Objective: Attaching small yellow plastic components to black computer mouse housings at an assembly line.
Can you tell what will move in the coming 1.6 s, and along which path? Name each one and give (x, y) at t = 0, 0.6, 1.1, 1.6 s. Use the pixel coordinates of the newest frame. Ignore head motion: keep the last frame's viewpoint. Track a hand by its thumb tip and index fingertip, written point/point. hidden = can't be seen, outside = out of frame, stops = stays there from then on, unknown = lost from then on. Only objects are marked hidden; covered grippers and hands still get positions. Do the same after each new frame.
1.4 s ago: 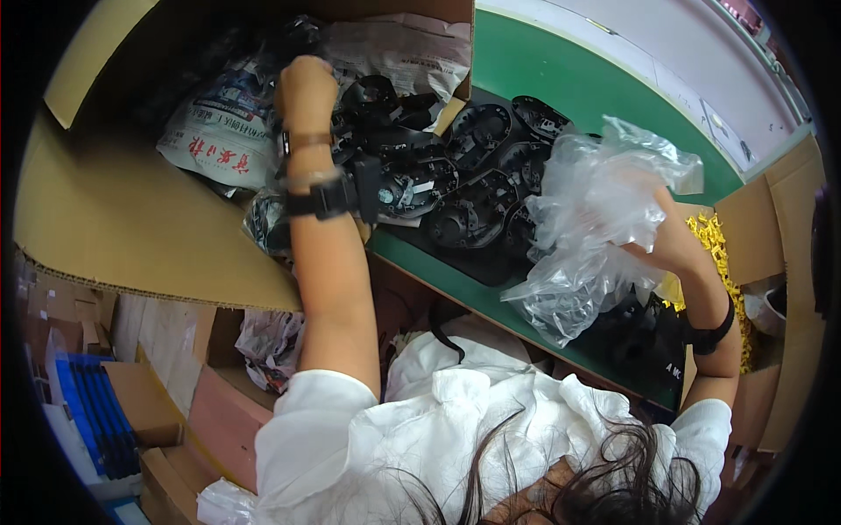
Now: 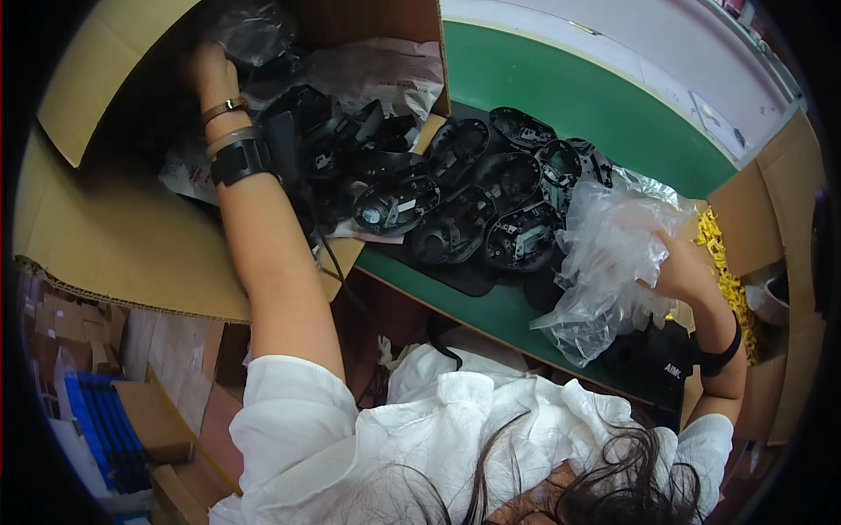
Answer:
bagged black mouse housing: hidden (291, 67) (275, 72) hidden
left hand: (218, 40)/(219, 36) (299, 86)/(290, 90) (248, 41)/(256, 41) (319, 85)/(310, 82)
right hand: (622, 264)/(607, 222) (613, 284)/(605, 225) (613, 284)/(601, 243) (618, 282)/(608, 243)

